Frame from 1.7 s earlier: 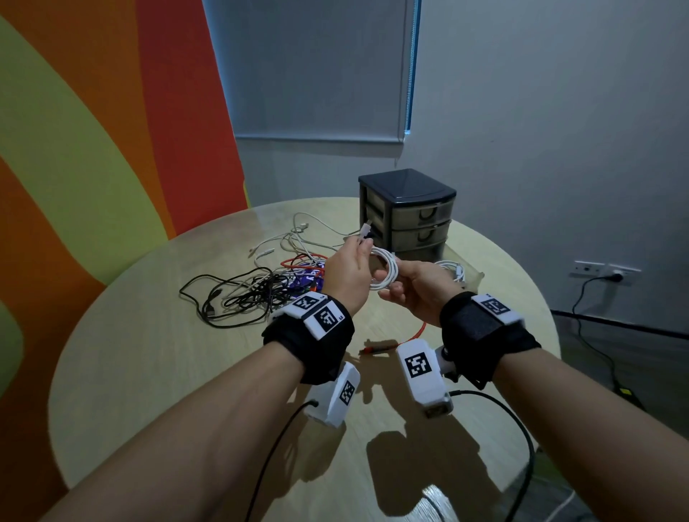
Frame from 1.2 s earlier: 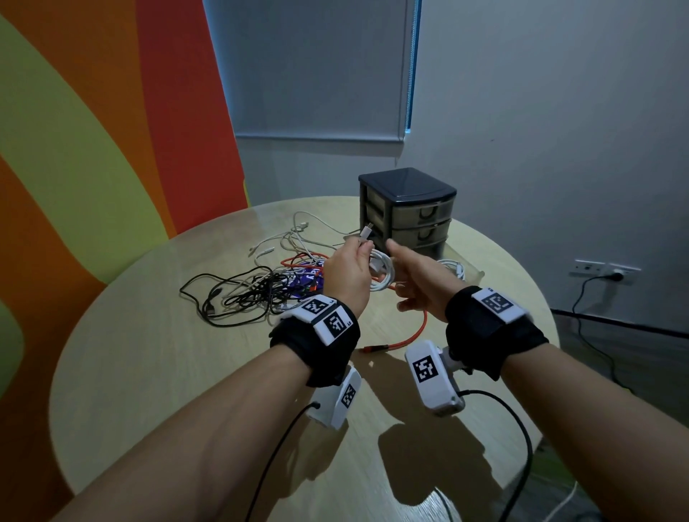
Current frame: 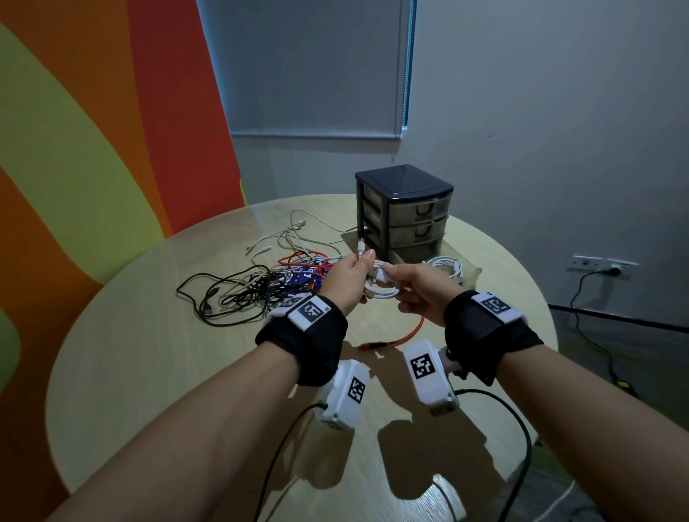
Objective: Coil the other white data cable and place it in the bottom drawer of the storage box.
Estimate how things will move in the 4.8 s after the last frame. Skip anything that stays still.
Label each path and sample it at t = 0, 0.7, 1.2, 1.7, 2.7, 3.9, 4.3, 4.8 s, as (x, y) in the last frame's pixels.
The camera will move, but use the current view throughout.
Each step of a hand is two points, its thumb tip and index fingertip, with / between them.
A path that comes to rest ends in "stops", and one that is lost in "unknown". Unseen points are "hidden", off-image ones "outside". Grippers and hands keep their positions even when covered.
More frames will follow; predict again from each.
white data cable: (379, 280) (377, 277) (379, 275) (384, 277) (413, 279) (445, 262) (451, 269) (451, 271)
left hand: (371, 248)/(377, 270) (367, 255)/(368, 273) (364, 254)/(362, 265) (376, 255)/(378, 272) (401, 264)/(408, 252) (435, 249)/(432, 251) (444, 256)/(440, 254) (443, 262)/(443, 262)
right hand: (381, 267)/(378, 277) (370, 269)/(374, 254) (392, 249)/(383, 253) (386, 260)/(390, 258) (417, 270)/(409, 269) (477, 266)/(472, 256) (459, 264)/(462, 258) (462, 269)/(455, 262)

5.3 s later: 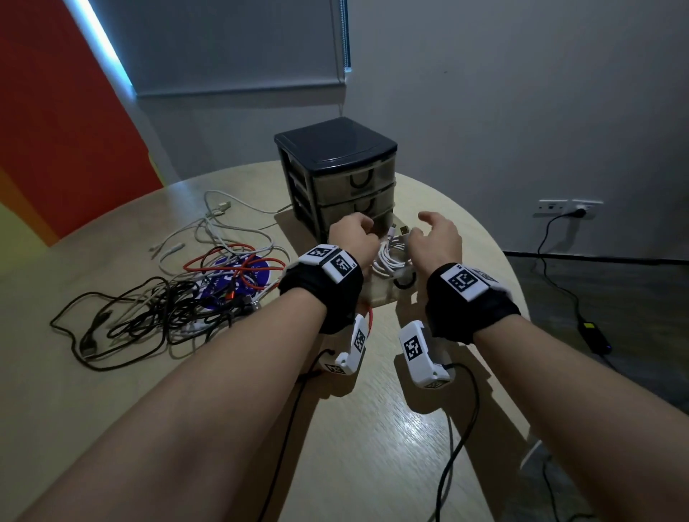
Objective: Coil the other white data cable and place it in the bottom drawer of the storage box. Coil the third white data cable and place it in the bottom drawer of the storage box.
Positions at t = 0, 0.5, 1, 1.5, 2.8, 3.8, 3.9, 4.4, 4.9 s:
white data cable: (226, 225) (226, 225) (226, 225) (224, 221) (267, 290) (239, 330) (249, 329) (220, 313) (249, 311)
left hand: (368, 232)/(369, 220) (262, 257)/(271, 250) (238, 251)/(242, 244) (252, 228)/(249, 231) (257, 299)/(257, 324) (217, 340)/(182, 308) (227, 330)/(192, 312) (176, 260)/(204, 263) (235, 281)/(255, 252)
right hand: (417, 228)/(419, 213) (323, 250)/(310, 243) (293, 267)/(276, 270) (272, 252)/(269, 233) (264, 299)/(240, 318) (271, 353)/(225, 374) (271, 369)/(239, 403) (239, 368)/(221, 396) (246, 225)/(235, 243)

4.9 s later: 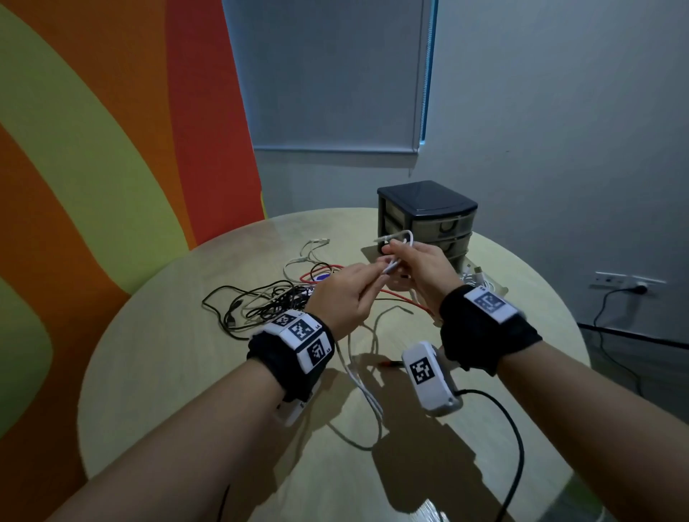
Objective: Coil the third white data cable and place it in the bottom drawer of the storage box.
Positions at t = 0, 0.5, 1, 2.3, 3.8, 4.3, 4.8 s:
white data cable: (366, 307) (387, 301) (401, 315) (402, 355) (352, 345) (349, 320) (372, 308)
left hand: (384, 275)/(390, 261) (356, 238)/(355, 233) (355, 269)/(339, 267) (386, 320)/(380, 327) (330, 312)/(326, 317) (315, 298)/(356, 314) (338, 327)/(339, 338)
right hand: (390, 242)/(381, 253) (386, 243)/(378, 257) (405, 259)/(407, 271) (384, 320)/(368, 321) (350, 324)/(329, 338) (364, 309)/(355, 315) (399, 290)/(387, 295)

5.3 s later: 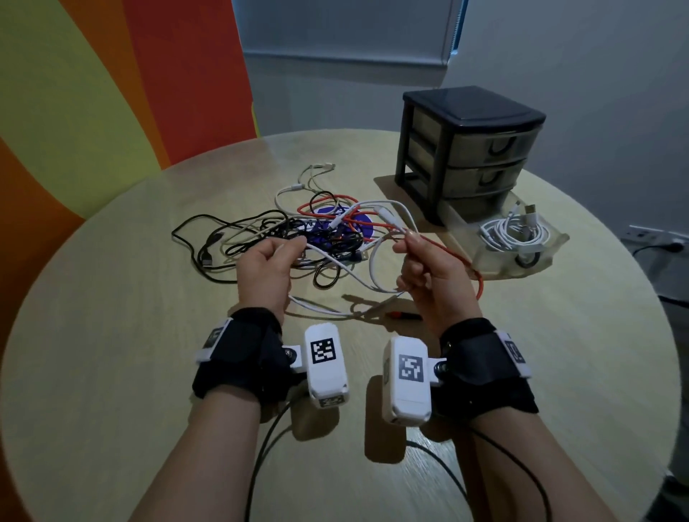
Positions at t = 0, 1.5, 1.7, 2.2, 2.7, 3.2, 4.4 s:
white data cable: (377, 258) (399, 239) (407, 242) (408, 251) (411, 255) (392, 256) (402, 208)
left hand: (303, 238)/(294, 258) (386, 241)/(416, 290) (392, 242)/(399, 306) (371, 275)/(355, 305) (351, 268)/(324, 279) (372, 262)/(356, 263) (385, 217)/(377, 228)
right hand: (406, 234)/(393, 249) (393, 227)/(370, 225) (422, 220)/(394, 219) (458, 221)/(438, 247) (436, 224)/(438, 245) (383, 231)/(385, 269) (384, 203)/(380, 224)

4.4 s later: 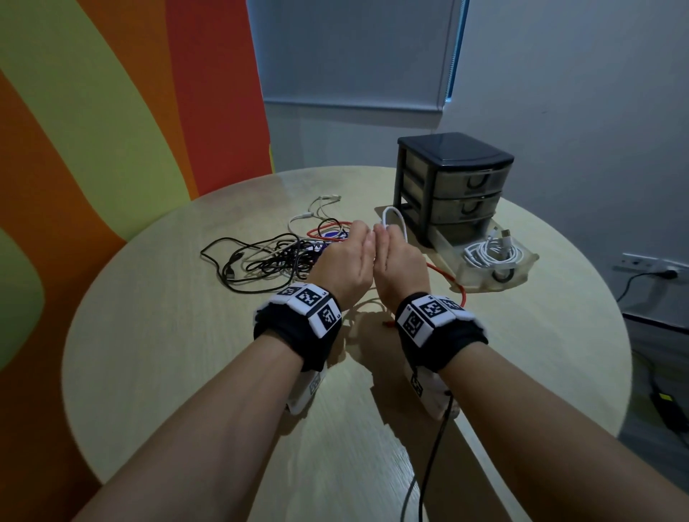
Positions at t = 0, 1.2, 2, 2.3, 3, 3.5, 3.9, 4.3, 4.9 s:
white data cable: (390, 229) (370, 247) (370, 249) (367, 251) (365, 242) (359, 248) (354, 249) (356, 255) (377, 244)
left hand: (375, 236)/(370, 244) (361, 243)/(364, 234) (352, 243)/(358, 228) (342, 251)/(349, 228) (340, 252)/(343, 228) (341, 258)/(355, 231) (335, 240)/(337, 239) (343, 245)/(352, 241) (363, 239)/(364, 248)
right hand: (376, 226)/(374, 243) (359, 238)/(366, 256) (353, 234)/(368, 246) (363, 226)/(386, 219) (368, 253)/(378, 234) (363, 260)/(360, 245) (336, 252)/(344, 257) (343, 238)/(354, 276) (384, 210)/(386, 230)

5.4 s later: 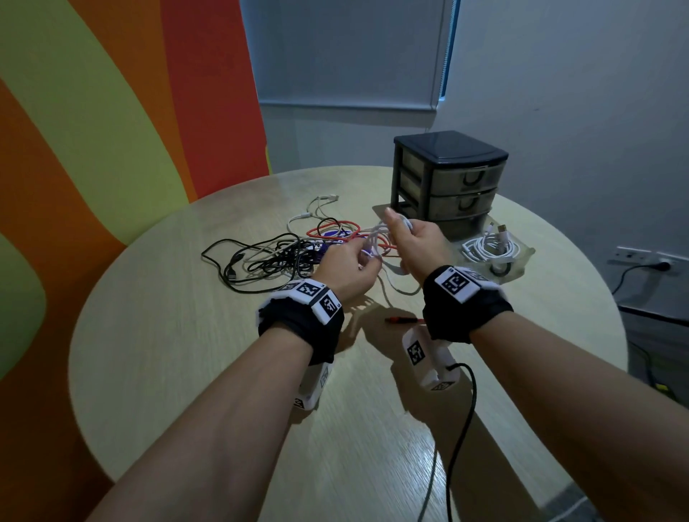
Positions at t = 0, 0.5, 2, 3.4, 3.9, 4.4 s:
white data cable: (384, 243) (394, 230) (373, 239) (411, 221) (396, 234) (403, 254)
left hand: (378, 254)/(376, 248) (395, 283)/(384, 282) (352, 225)/(345, 235) (382, 239)/(384, 264) (404, 280)/(391, 294) (386, 270)/(388, 275)
right hand: (385, 209)/(389, 244) (404, 203)/(401, 217) (369, 271)/(359, 251) (407, 202)/(401, 212) (403, 208)/(397, 222) (396, 243)/(402, 239)

